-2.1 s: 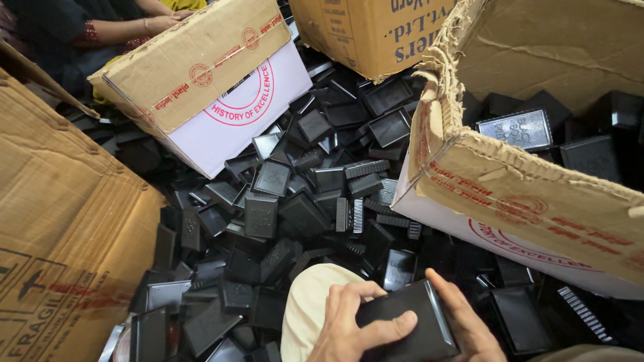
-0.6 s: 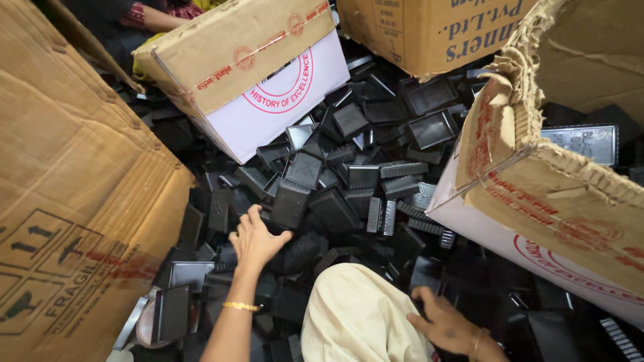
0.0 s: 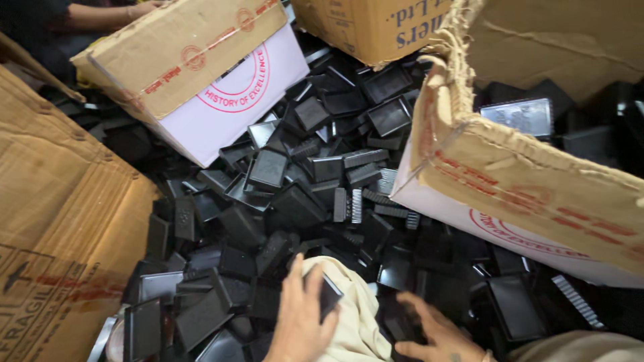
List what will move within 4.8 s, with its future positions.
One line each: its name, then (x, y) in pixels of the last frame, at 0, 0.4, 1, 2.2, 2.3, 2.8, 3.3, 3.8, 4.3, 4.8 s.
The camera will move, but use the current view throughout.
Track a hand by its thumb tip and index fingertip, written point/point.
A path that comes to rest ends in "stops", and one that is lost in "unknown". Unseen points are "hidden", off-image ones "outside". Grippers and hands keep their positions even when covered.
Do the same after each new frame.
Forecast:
black plastic case lid: (324, 297) (388, 323) (354, 316) hidden hidden (609, 120) (609, 120) hidden hidden hidden
black plastic case base: (401, 322) (428, 323) (399, 301) hidden hidden hidden hidden hidden hidden hidden
ribbed black plastic case lid: hidden hidden hidden hidden hidden (206, 270) (314, 294) (354, 319) stops
black plastic case base: hidden hidden hidden hidden hidden hidden hidden (517, 278) (507, 289) (455, 308)
black plastic case lid: hidden hidden hidden hidden hidden hidden hidden (239, 223) (243, 223) (278, 230)
left hand: (339, 309)/(318, 261) (412, 350)/(384, 294) (376, 338)/(360, 290) (277, 256)/(263, 234) (257, 260)/(230, 235) (218, 269)/(207, 258) (335, 327)/(316, 289) (335, 304)/(317, 260) (244, 232)/(221, 227) (250, 257)/(246, 239)
right hand: (401, 347)/(399, 293) (419, 348)/(413, 299) (401, 334)/(405, 275) (570, 258)/(596, 210) (471, 281)/(483, 235) (428, 284)/(435, 262) (424, 281)/(441, 264) (521, 303)/(541, 268) (508, 306)/(534, 268) (482, 310)/(478, 259)

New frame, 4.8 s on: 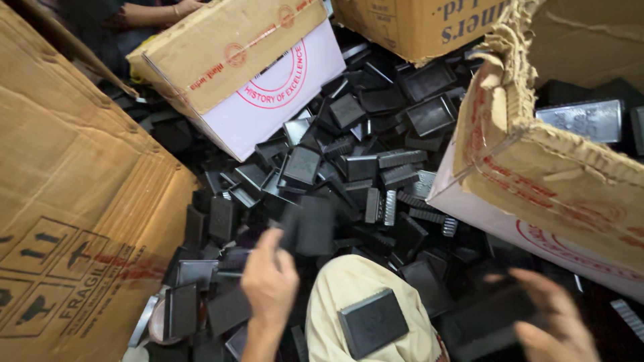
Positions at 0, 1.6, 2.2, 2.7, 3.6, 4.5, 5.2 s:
black plastic case base: (488, 322) (489, 318) (460, 328) hidden hidden hidden hidden
black plastic case lid: (307, 226) (446, 321) (453, 310) hidden hidden hidden hidden
black plastic case base: hidden hidden hidden hidden (451, 321) (480, 317) hidden
black plastic case lid: hidden (344, 237) (344, 237) (344, 237) (354, 236) (444, 308) hidden
left hand: (278, 250)/(275, 232) outside/(425, 324) (427, 332)/(422, 303) (362, 270)/(361, 258) (353, 254)/(341, 236) outside/(442, 303) (270, 219)/(272, 212)
right hand: (519, 327)/(517, 272) (482, 355)/(491, 275) (492, 323)/(473, 280) (588, 235)/(615, 164) (470, 340)/(462, 280) (485, 330)/(493, 268) (506, 268)/(528, 222)

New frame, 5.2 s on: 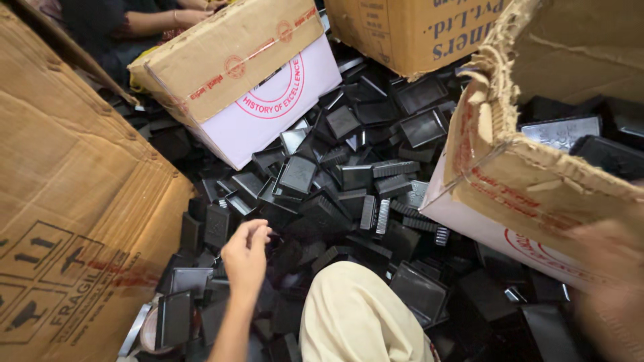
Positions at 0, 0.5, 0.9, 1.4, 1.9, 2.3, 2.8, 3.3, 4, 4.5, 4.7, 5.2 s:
black plastic case base: (419, 293) (425, 282) (477, 298) (453, 300) (461, 308) (469, 316) (479, 326) (490, 333) hidden hidden hidden hidden
black plastic case lid: hidden hidden hidden hidden hidden (362, 126) (444, 316) (445, 329) (624, 241) hidden hidden hidden
black plastic case lid: hidden hidden hidden hidden hidden hidden hidden hidden hidden hidden (368, 127) (344, 253)
black plastic case base: hidden hidden hidden hidden (396, 225) (396, 225) (396, 225) (396, 225) (384, 222) (379, 221) (387, 227) (411, 246)
left hand: (264, 227)/(266, 220) (309, 267)/(297, 234) (286, 191)/(268, 175) (386, 282)/(399, 244) (363, 138)/(360, 137) (356, 130)/(346, 120) (437, 342)/(430, 273) (428, 342)/(455, 320) (407, 269)/(405, 227) (404, 133)/(400, 104) (406, 146)/(402, 128) (330, 242)/(332, 232)
right hand: (494, 277)/(515, 233) (436, 320)/(436, 288) (476, 313)/(500, 279) (456, 316)/(480, 285) (500, 334)/(516, 290) (506, 335)/(518, 290) (476, 359)/(464, 297) outside/(491, 298) (610, 285)/outside (378, 254)/(395, 216) (371, 251)/(392, 211) (403, 255)/(414, 230)

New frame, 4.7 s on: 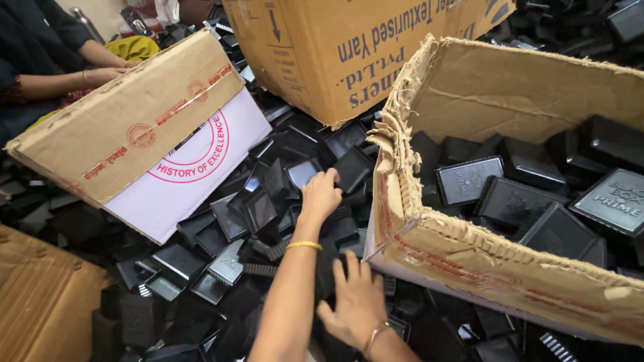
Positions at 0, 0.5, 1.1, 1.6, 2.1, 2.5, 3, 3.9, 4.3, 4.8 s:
black plastic case lid: (304, 174) (296, 316) outside outside outside hidden hidden hidden hidden hidden
black plastic case base: (338, 275) (363, 295) (391, 355) outside outside hidden hidden hidden hidden hidden
black plastic case lid: hidden hidden hidden hidden hidden hidden hidden hidden (308, 177) outside
black plastic case base: hidden hidden hidden hidden hidden hidden hidden hidden (388, 361) (425, 343)
left hand: (344, 188)/(338, 171) (279, 308)/(279, 294) outside/(348, 344) outside outside/(359, 358) (307, 265)/(282, 233) (308, 268)/(300, 249) (319, 183)/(309, 169) (289, 184)/(286, 176) outside
right hand: (325, 305)/(340, 258) (356, 306)/(364, 276) outside/(397, 332) outside/(402, 325) outside/(406, 355) (458, 306)/(454, 291) (350, 336)/(351, 298) outside/(345, 334) (335, 361)/(341, 330) (440, 351)/(431, 311)

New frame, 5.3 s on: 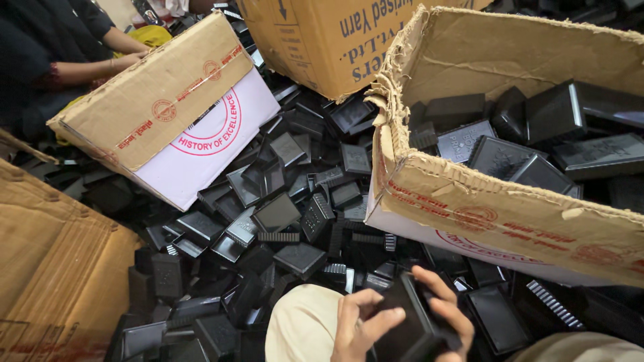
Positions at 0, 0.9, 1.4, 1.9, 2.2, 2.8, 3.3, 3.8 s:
black plastic case lid: (404, 322) (433, 328) (461, 337) hidden hidden hidden hidden hidden
black plastic case base: (433, 317) (456, 333) (471, 344) hidden hidden hidden hidden hidden
black plastic case lid: hidden hidden hidden (304, 262) (304, 262) (308, 259) (367, 261) (377, 304)
black plastic case base: hidden hidden hidden hidden hidden (332, 288) (388, 300) (411, 299)
left hand: (407, 346)/(398, 317) (418, 339)/(426, 326) (411, 359)/(391, 324) (277, 267)/(274, 257) (310, 211)/(300, 195) (335, 234)/(331, 200) (346, 289)/(330, 267) (357, 357)/(352, 316)
right hand: (457, 357)/(436, 300) (512, 322)/(457, 305) (501, 292)/(504, 273) (355, 305)/(359, 260) (358, 288)/(367, 260) (322, 303)/(335, 276) (407, 303)/(411, 264) (408, 342)/(425, 286)

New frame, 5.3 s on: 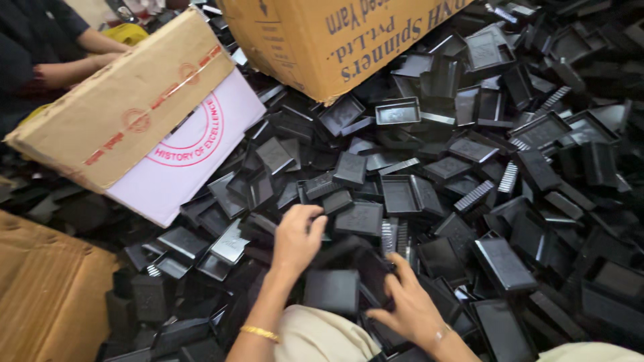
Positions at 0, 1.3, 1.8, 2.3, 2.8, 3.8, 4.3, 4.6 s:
black plastic case base: (374, 274) (496, 303) (490, 305) (486, 327) (434, 344) hidden hidden hidden
black plastic case lid: hidden hidden (431, 210) (453, 333) (428, 331) hidden hidden hidden
black plastic case half: hidden hidden hidden hidden hidden hidden (450, 298) (487, 342)
left hand: (322, 219)/(317, 212) (412, 214)/(402, 182) (436, 234)/(431, 194) outside/(465, 315) (415, 352)/(408, 324) (354, 340)/(353, 324) (396, 339)/(385, 304) outside
right hand: (372, 314)/(389, 292) (498, 296)/(532, 272) (511, 302)/(512, 261) outside/(475, 284) (455, 335)/(445, 295) (584, 114)/(621, 97) (474, 315)/(465, 288) (518, 341)/(488, 300)

